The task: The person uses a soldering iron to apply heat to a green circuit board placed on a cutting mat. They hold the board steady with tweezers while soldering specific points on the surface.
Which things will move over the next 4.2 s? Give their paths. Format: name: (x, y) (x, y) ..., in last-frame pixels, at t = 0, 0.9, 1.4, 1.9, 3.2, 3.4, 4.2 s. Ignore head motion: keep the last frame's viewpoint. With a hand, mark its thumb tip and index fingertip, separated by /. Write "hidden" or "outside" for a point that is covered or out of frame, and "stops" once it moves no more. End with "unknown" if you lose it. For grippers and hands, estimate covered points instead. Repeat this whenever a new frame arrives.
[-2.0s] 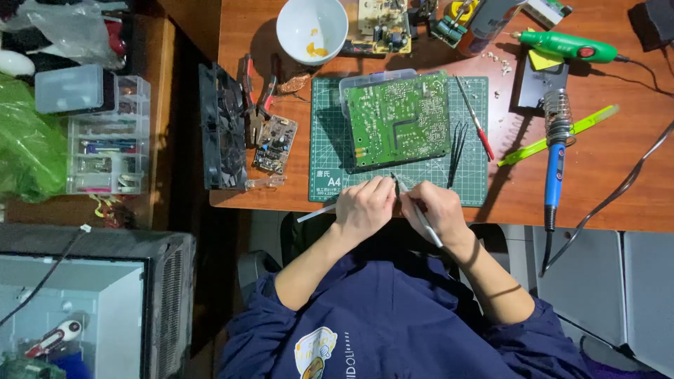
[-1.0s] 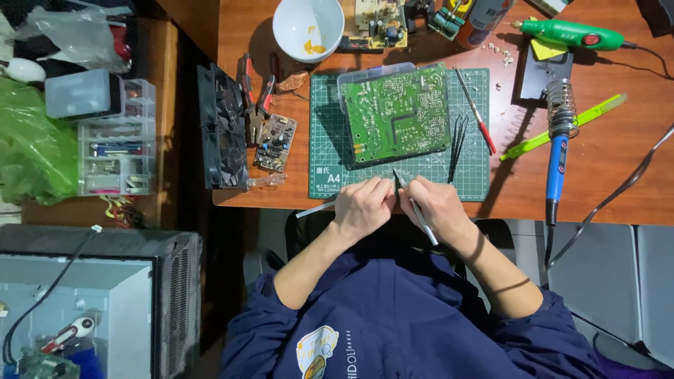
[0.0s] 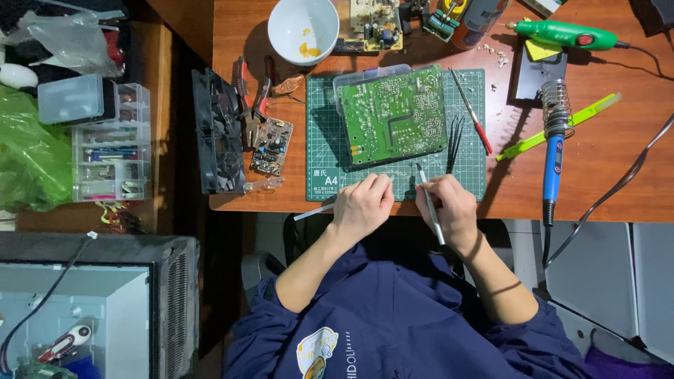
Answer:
left hand: (386, 185)/(380, 197) (386, 184)/(381, 196) (390, 181)/(389, 183) (392, 183)/(391, 181) (393, 180)/(386, 174) (393, 178)/(385, 176) (388, 181)/(385, 185)

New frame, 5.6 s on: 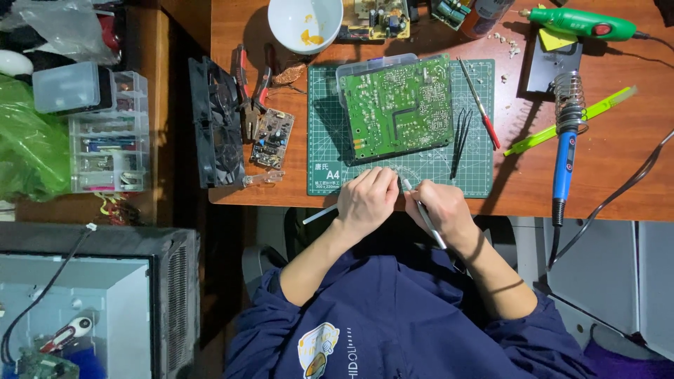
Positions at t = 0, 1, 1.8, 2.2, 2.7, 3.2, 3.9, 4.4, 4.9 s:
right hand: (415, 191)/(417, 203) (414, 191)/(418, 203) (407, 187)/(411, 198) (409, 189)/(413, 201) (408, 190)/(414, 199) (408, 185)/(411, 194) (413, 187)/(417, 197) (415, 181)/(421, 189) (419, 182)/(423, 190)

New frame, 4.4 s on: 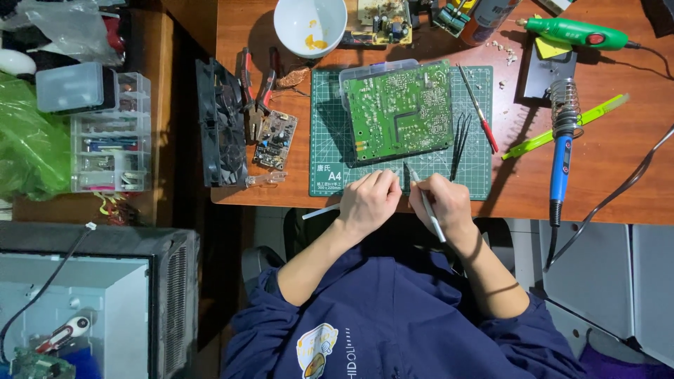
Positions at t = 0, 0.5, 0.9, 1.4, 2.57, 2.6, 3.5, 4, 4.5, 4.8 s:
right hand: (417, 183)/(422, 191) (420, 184)/(424, 192) (425, 182)/(424, 186) (416, 187)/(414, 195) (414, 190)/(422, 206) (414, 190)/(422, 207) (417, 190)/(422, 206) (415, 191)/(422, 206) (415, 189)/(422, 202) (412, 188)/(418, 201)

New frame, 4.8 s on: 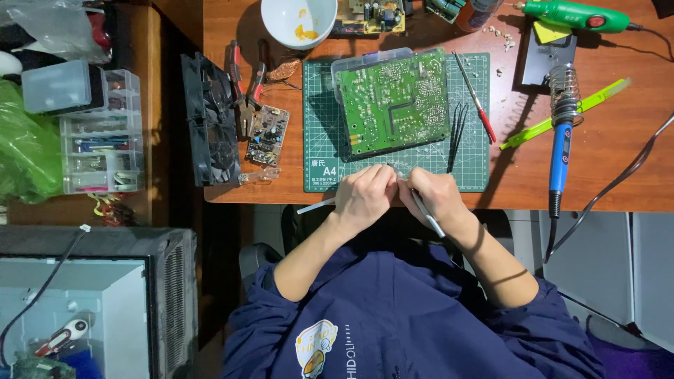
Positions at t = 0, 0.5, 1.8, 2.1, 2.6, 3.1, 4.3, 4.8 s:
translucent hot glue stick: (332, 201) (331, 199) (329, 199) (330, 200) (330, 199) (328, 200) (291, 146) (299, 136)
left hand: (391, 175)/(382, 190) (391, 177)/(383, 190) (393, 177)/(385, 188) (391, 178)/(385, 189) (391, 176)/(383, 187) (387, 174)/(382, 185) (313, 120)/(316, 105) (320, 117)/(315, 110)

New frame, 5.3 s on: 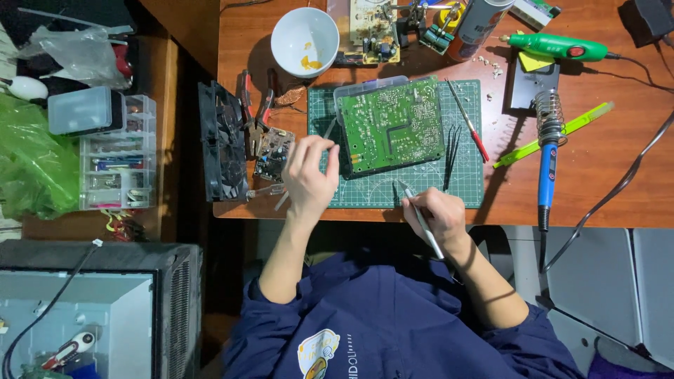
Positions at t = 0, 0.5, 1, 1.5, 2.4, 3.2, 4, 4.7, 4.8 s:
silver craft knife: (421, 220) (468, 220) (489, 217) (471, 213) (432, 206) stops
black curved tweezers: (450, 159) (450, 159) (463, 153) (385, 166) (387, 170) (385, 171) (384, 171) (381, 172) (377, 172)
left hand: (336, 149)/(338, 150) (438, 193)/(434, 180) (460, 172)/(448, 172) (378, 180)/(377, 185) (371, 179)/(383, 185) (372, 180)/(382, 186) (371, 179)/(381, 188) (373, 179)/(380, 186) (371, 179)/(382, 180)
right hand: (409, 198)/(414, 204) (460, 190)/(466, 193) (478, 186)/(488, 189) (454, 184)/(460, 187) (421, 180)/(422, 183) (419, 181)/(416, 184) (420, 181)/(416, 184) (425, 181)/(424, 186) (424, 182)/(421, 186)

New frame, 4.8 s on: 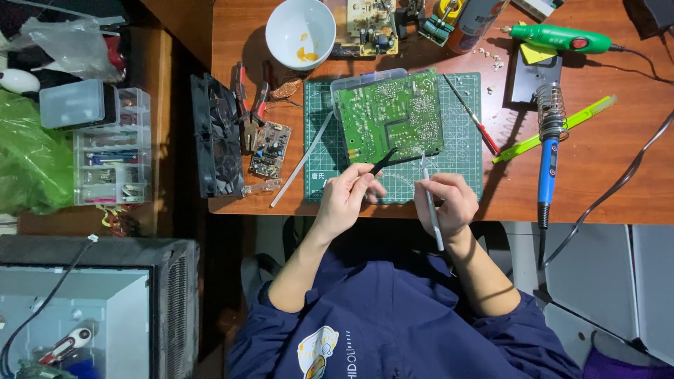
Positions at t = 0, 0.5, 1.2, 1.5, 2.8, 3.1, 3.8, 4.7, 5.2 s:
silver craft knife: (432, 203) (432, 203) (426, 203) (426, 203) (425, 205) (428, 206) (478, 174) (476, 143) (480, 142)
black curved tweezers: (378, 166) (379, 166) (385, 166) (386, 166) (384, 166) (382, 164) (385, 167) (386, 166) (415, 166)
left hand: (371, 174)/(382, 175) (379, 172)/(387, 173) (383, 169)/(387, 182) (383, 170)/(387, 183) (380, 169)/(384, 184) (377, 167)/(381, 183) (382, 173)/(382, 188) (384, 173)/(386, 187) (410, 172)/(410, 186)
right hand: (426, 177)/(423, 181) (424, 177)/(422, 181) (415, 179)/(414, 184) (416, 179)/(412, 184) (413, 182)/(411, 186) (421, 185)/(414, 187) (473, 174)/(471, 160) (468, 164)/(477, 150) (501, 161)/(557, 163)

